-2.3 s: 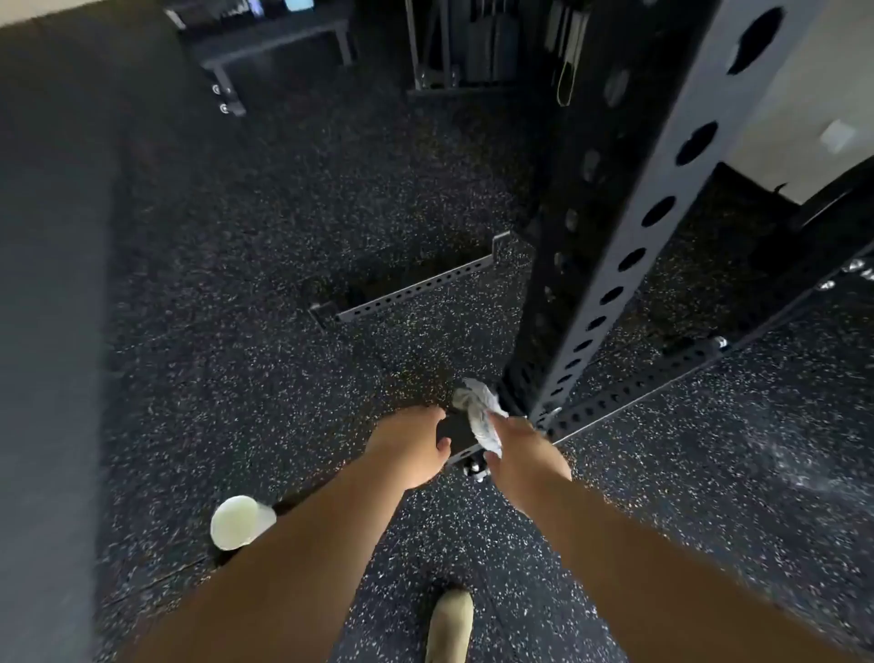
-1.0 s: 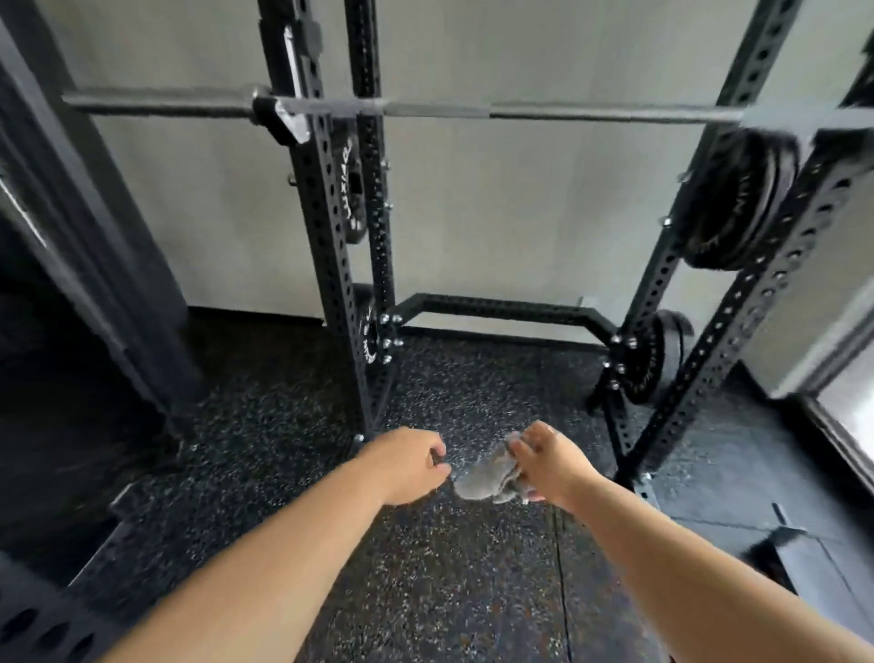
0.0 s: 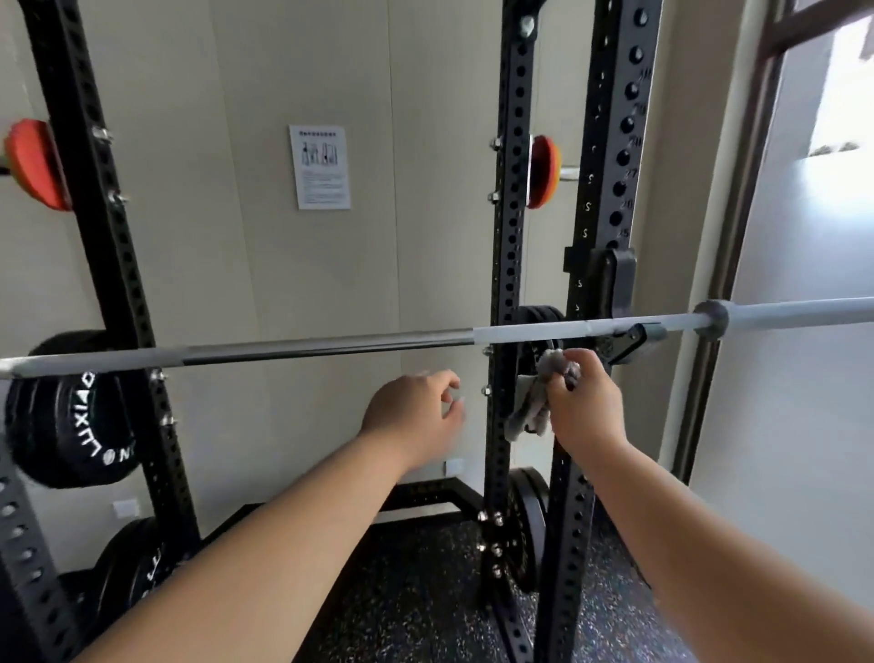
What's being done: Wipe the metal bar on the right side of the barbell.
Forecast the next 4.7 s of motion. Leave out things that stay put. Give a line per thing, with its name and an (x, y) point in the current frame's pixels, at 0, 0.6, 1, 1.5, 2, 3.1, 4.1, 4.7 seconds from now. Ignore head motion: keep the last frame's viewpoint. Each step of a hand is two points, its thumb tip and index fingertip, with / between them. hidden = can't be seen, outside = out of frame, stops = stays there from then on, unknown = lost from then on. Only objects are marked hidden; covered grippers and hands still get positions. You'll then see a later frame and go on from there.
gray towel: (538, 394) (519, 329) (561, 343) (607, 348) (612, 340) (670, 330) (716, 311) (745, 294)
left hand: (458, 396)/(457, 384) (481, 319)/(458, 340) (508, 315)/(482, 335) (506, 316)/(489, 340) (574, 315)/(544, 330) (616, 305)/(585, 328) (605, 302)/(593, 330) (707, 341)/(666, 312)
right hand: (560, 372)/(555, 360) (514, 334)/(508, 314) (565, 328)/(561, 322) (597, 315)/(601, 314) (628, 302)/(617, 305) (669, 307)/(667, 307) (730, 288)/(721, 287) (751, 296)/(736, 294)

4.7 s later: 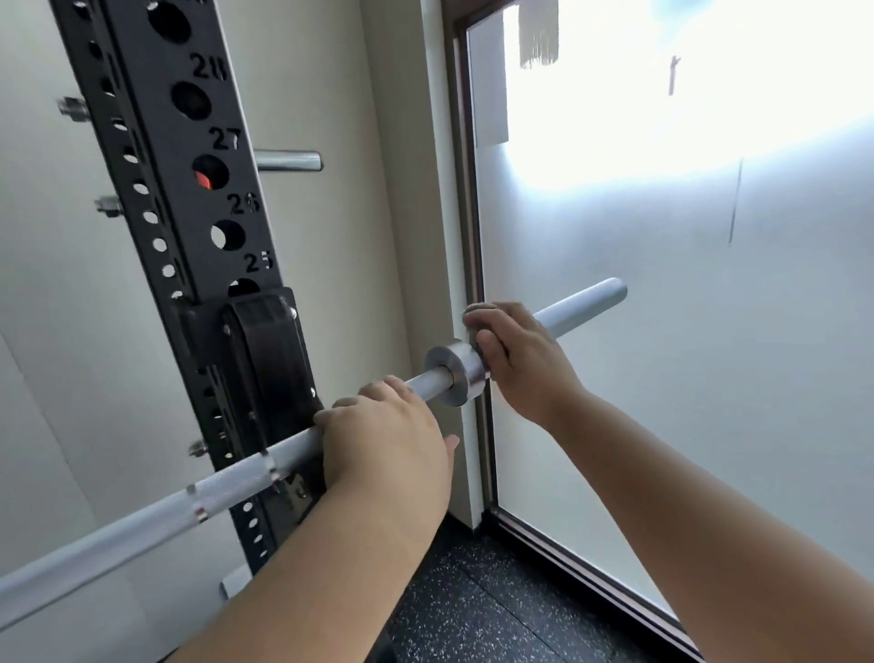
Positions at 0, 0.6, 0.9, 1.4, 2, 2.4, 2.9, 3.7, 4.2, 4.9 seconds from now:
gray towel: (479, 325) (524, 348) (515, 342) (557, 320) (590, 306) (603, 299) (594, 293) (552, 317) (510, 340) (485, 359)
left hand: (445, 430)/(377, 389) (500, 359)/(444, 347) (483, 335)/(467, 362) (526, 321)/(503, 348) (527, 304)/(499, 343) (510, 303)/(490, 344) (524, 315)/(509, 346) (473, 326)/(444, 353) (453, 340)/(427, 334) (463, 355)/(445, 345)
right hand: (487, 329)/(470, 326) (535, 294)/(519, 309) (509, 336)/(502, 319) (544, 330)/(544, 305) (587, 292)/(582, 288) (601, 288)/(592, 284) (582, 305)/(578, 292) (544, 325)/(543, 309) (507, 374)/(503, 325) (492, 363)/(469, 345)

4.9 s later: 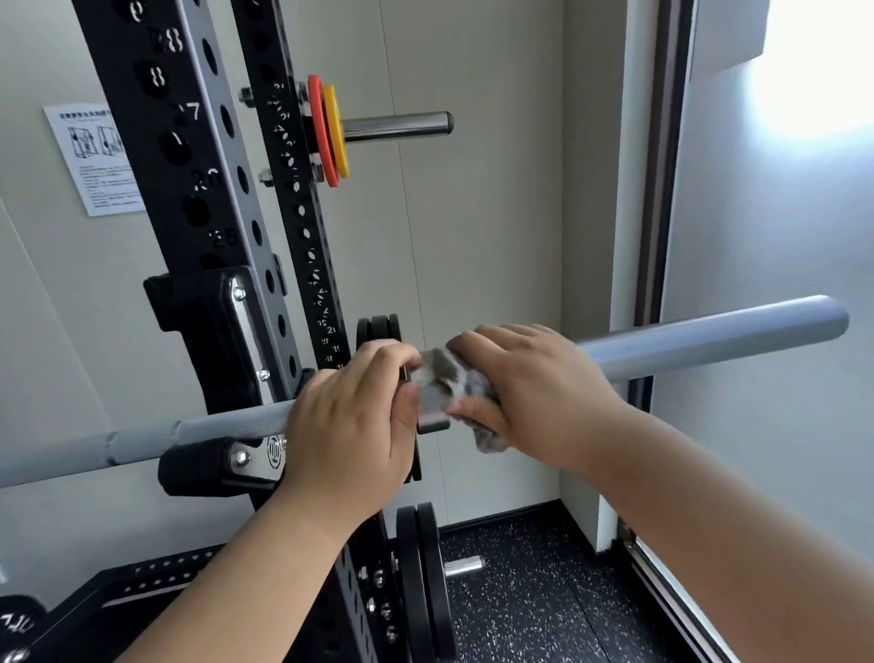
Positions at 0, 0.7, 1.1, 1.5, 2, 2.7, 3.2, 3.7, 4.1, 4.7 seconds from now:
gray towel: (453, 388) (472, 372) (553, 353) (558, 363) (552, 363) (548, 359) (564, 358) (605, 352) (674, 344) (761, 305)
left hand: (415, 377)/(410, 358) (435, 416)/(397, 353) (431, 405)/(411, 342) (421, 356)/(425, 354) (443, 392)/(426, 351) (449, 379)/(428, 347) (453, 370)/(425, 358) (462, 380)/(416, 349) (448, 359)/(415, 358) (451, 370)/(427, 349)
right hand: (436, 399)/(457, 363) (440, 340)/(473, 344) (555, 360)/(554, 341) (555, 356)/(564, 339) (552, 395)/(561, 345) (534, 374)/(547, 342) (539, 387)/(560, 340) (592, 367)/(605, 332) (671, 348)/(677, 320) (777, 302)/(760, 310)

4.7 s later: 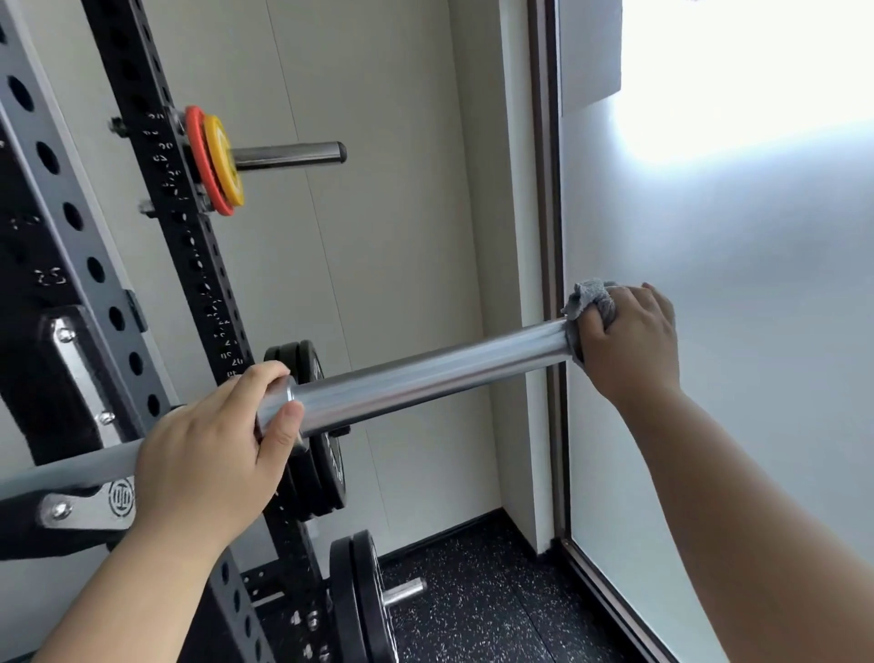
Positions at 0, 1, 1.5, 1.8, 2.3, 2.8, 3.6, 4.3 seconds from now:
gray towel: (590, 309) (349, 397) (279, 390) (280, 420) (307, 407) (275, 417) (291, 413) (302, 414)
left hand: (293, 393)/(280, 375) (268, 409)/(268, 381) (295, 451)/(263, 367) (279, 452)/(263, 380) (262, 418)/(263, 404) (289, 463)/(251, 357) (267, 450)/(254, 350) (259, 485)/(247, 369)
right hand: (597, 307)/(594, 314) (355, 403)/(360, 367) (284, 390)/(292, 391) (268, 417)/(264, 384) (302, 393)/(298, 362) (278, 422)/(283, 362) (289, 423)/(295, 371) (309, 455)/(304, 402)

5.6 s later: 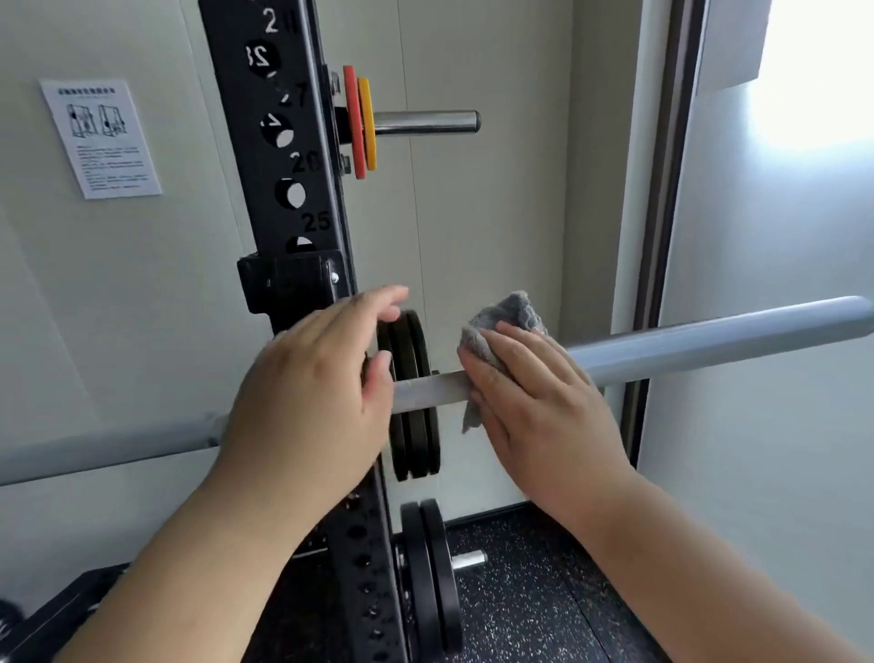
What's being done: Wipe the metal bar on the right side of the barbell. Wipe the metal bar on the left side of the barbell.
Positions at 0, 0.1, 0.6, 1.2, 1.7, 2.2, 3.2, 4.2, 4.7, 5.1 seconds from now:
gray towel: (496, 338) (466, 405) (424, 399) (401, 422) (464, 426) (426, 441) (269, 403) (63, 494) (115, 488) (93, 482)
left hand: (378, 357)/(399, 293) (302, 357)/(325, 338) (158, 401)/(158, 429) (136, 449)/(125, 441) (147, 448)/(124, 443) (152, 407)/(113, 446) (43, 443)/(32, 452) outside outside outside
right hand: (487, 385)/(469, 342) (475, 381)/(442, 327) (410, 422)/(446, 387) (383, 419)/(375, 353) (489, 450)/(471, 386) (430, 409)/(424, 387) (223, 368)/(330, 363) (14, 502)/(71, 427) (86, 487)/(133, 428) outside/(121, 438)

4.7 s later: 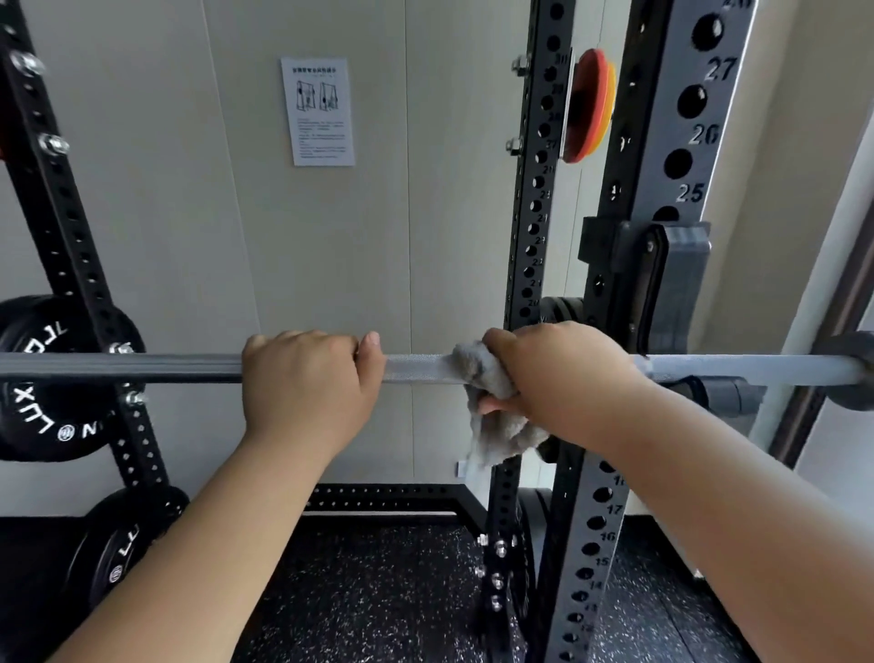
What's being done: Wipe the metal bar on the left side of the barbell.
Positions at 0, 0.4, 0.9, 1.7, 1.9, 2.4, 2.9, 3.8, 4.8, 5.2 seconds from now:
gray towel: (492, 403) (504, 393) (504, 406) (312, 395) (314, 406) (276, 408) (204, 408) outside outside outside
left hand: (361, 333)/(337, 384) (363, 330)/(339, 380) (354, 331)/(332, 381) (185, 329)/(166, 372) (192, 327)/(182, 365) (104, 353)/(114, 368) (83, 337)/(43, 385) outside outside outside
right hand: (475, 397)/(500, 356) (451, 401)/(505, 362) (456, 399)/(490, 368) (263, 409)/(342, 368) (245, 397)/(328, 368) (208, 395)/(290, 380) (186, 403)/(202, 332) outside/(13, 360) outside outside

